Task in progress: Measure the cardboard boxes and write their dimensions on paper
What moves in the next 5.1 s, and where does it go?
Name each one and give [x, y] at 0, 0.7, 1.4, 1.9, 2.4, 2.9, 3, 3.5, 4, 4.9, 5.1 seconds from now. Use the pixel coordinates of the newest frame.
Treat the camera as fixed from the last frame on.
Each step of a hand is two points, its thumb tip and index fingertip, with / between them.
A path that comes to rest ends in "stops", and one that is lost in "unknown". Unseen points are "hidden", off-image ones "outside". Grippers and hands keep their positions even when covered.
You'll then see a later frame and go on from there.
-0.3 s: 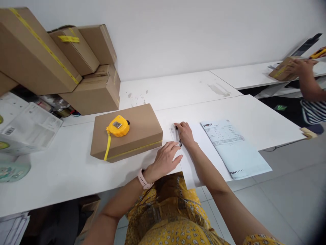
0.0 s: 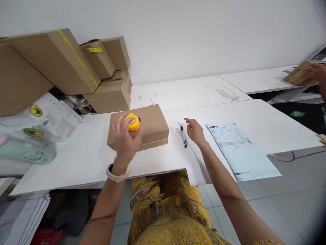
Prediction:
yellow tape measure: [132, 122] [141, 126] [92, 129] [98, 127] [98, 127] [98, 132] [103, 142] [153, 152] [155, 155] [133, 167] [100, 175]
left hand: [144, 130]/[138, 121] [135, 127]/[142, 122] [86, 126]/[92, 126] [92, 123]/[100, 124] [91, 123]/[98, 125] [88, 132]/[100, 126] [94, 152]/[110, 135] [144, 152]/[151, 149] [148, 153]/[153, 152] [122, 173]/[129, 158] [95, 181]/[95, 165]
right hand: [189, 126]/[183, 120] [155, 115]/[154, 133] [161, 110]/[169, 118] [156, 113]/[163, 120] [156, 113]/[161, 121] [160, 107]/[164, 114] [159, 99]/[164, 107] [137, 102]/[142, 108] [137, 106]/[143, 110] [148, 91]/[147, 98] [169, 106]/[164, 111]

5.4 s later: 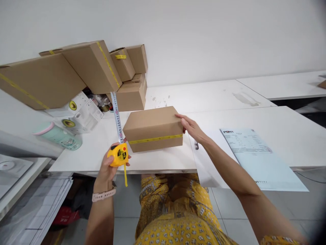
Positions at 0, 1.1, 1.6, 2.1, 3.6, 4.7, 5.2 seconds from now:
yellow tape measure: [118, 155] [165, 176] [168, 177] [169, 176] [178, 183] [148, 122] [148, 122]
black and white pen: [196, 144] [196, 144] [196, 144] [196, 144] [196, 144] [200, 128] [210, 127]
left hand: [117, 155]/[120, 145] [168, 180]/[167, 162] [171, 181]/[170, 163] [172, 181]/[171, 164] [179, 198]/[171, 160] [182, 141]/[190, 135] [200, 153]/[196, 140]
right hand: [181, 119]/[175, 116] [178, 109]/[168, 102] [174, 111]/[164, 106] [174, 111]/[164, 106] [205, 162]/[201, 158] [202, 124]/[203, 123] [194, 126]/[194, 130]

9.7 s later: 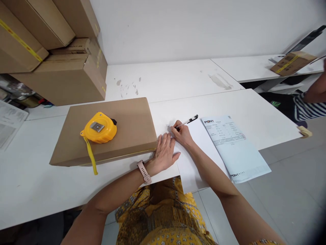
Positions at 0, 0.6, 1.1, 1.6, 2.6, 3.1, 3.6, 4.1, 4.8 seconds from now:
black and white pen: [186, 122] [186, 122] [187, 123] [187, 122] [187, 122] [187, 122] [187, 121] [187, 121] [179, 131]
left hand: [180, 152]/[174, 139] [180, 152]/[174, 139] [180, 152]/[174, 139] [180, 152]/[174, 139] [179, 152]/[174, 139] [179, 152]/[174, 139] [180, 152]/[174, 139] [180, 152]/[174, 139] [180, 155]/[182, 148]
right hand: [172, 127]/[175, 130] [172, 127]/[176, 130] [172, 127]/[176, 130] [172, 128]/[176, 130] [173, 127]/[176, 130] [173, 128]/[176, 130] [173, 127]/[177, 130] [173, 127]/[177, 129] [183, 125]/[175, 121]

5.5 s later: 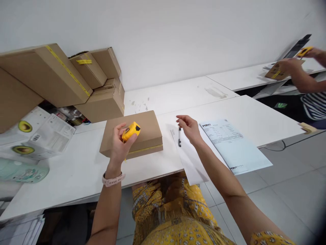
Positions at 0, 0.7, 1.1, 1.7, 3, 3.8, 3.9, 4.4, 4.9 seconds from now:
yellow tape measure: [130, 132] [106, 128] [86, 131] [90, 135] [136, 169] [141, 156] [141, 156] [91, 182] [96, 166]
cardboard box with yellow tape: [132, 135] [132, 135] [132, 135] [132, 135] [132, 135] [132, 135] [132, 135] [132, 135] [138, 141]
left hand: [136, 133]/[127, 124] [98, 124]/[107, 122] [82, 125]/[90, 127] [87, 129]/[93, 131] [124, 169]/[132, 159] [131, 151]/[138, 149] [131, 150]/[139, 148] [88, 183]/[87, 171] [88, 169]/[92, 156]
right hand: [179, 120]/[176, 118] [141, 114]/[152, 120] [154, 119]/[162, 124] [150, 119]/[158, 126] [130, 109]/[138, 114] [128, 114]/[134, 117] [128, 114]/[134, 117] [164, 111]/[161, 116] [156, 120]/[158, 120]

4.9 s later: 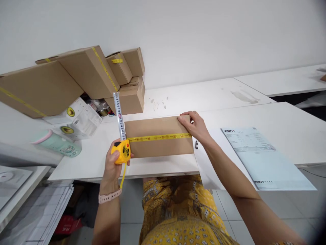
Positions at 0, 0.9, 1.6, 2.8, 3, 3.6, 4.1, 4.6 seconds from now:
yellow tape measure: [121, 152] [167, 180] [169, 179] [163, 192] [170, 199] [172, 174] [143, 129] [141, 125]
cardboard box with yellow tape: [158, 137] [158, 134] [158, 134] [152, 135] [153, 132] stops
black and white pen: [197, 144] [197, 144] [197, 144] [197, 144] [197, 144] [197, 144] [198, 139] [211, 126]
left hand: [119, 152]/[120, 143] [168, 182]/[168, 165] [174, 183]/[170, 164] [168, 201]/[163, 173] [171, 212]/[172, 180] [178, 181]/[168, 152] [152, 130]/[144, 120] [197, 151]/[200, 145]
right hand: [180, 118]/[180, 118] [178, 117]/[166, 112] [175, 117]/[164, 115] [174, 144]/[169, 136] [212, 141]/[199, 130] [202, 145]/[198, 143] [204, 132]/[201, 135] [196, 129]/[197, 129]

